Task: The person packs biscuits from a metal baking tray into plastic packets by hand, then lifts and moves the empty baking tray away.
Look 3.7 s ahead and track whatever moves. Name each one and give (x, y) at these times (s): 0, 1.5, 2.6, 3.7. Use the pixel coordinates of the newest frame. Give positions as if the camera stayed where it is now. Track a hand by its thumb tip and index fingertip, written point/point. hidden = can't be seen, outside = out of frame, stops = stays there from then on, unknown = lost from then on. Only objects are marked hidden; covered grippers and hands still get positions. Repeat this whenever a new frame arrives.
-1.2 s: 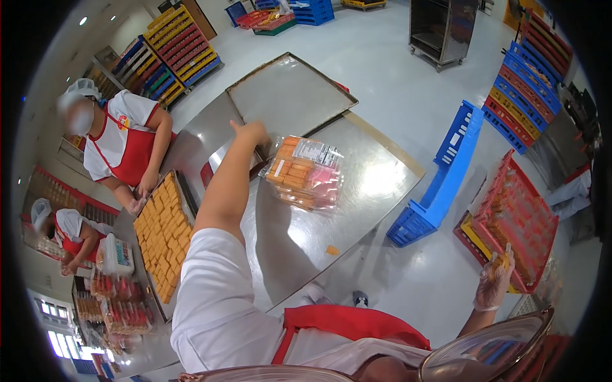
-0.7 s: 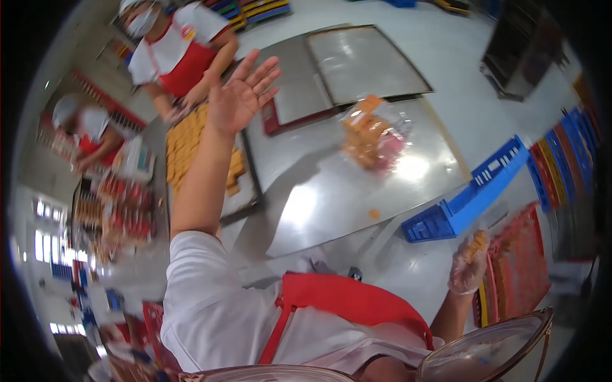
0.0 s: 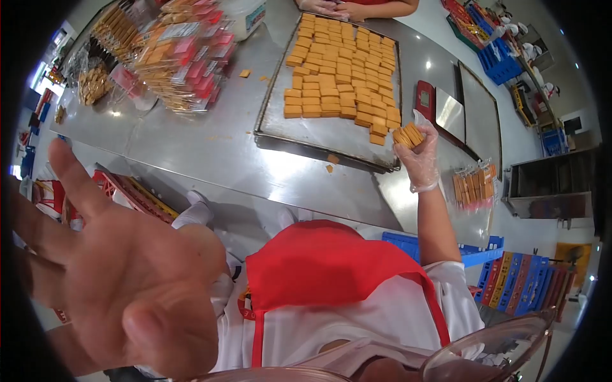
small stack of biscuits: (408, 136) (399, 124) hidden hidden
right hand: (397, 145)/(416, 126) (394, 131)/(412, 113) (339, 123)/(348, 102) (355, 122)/(366, 105)

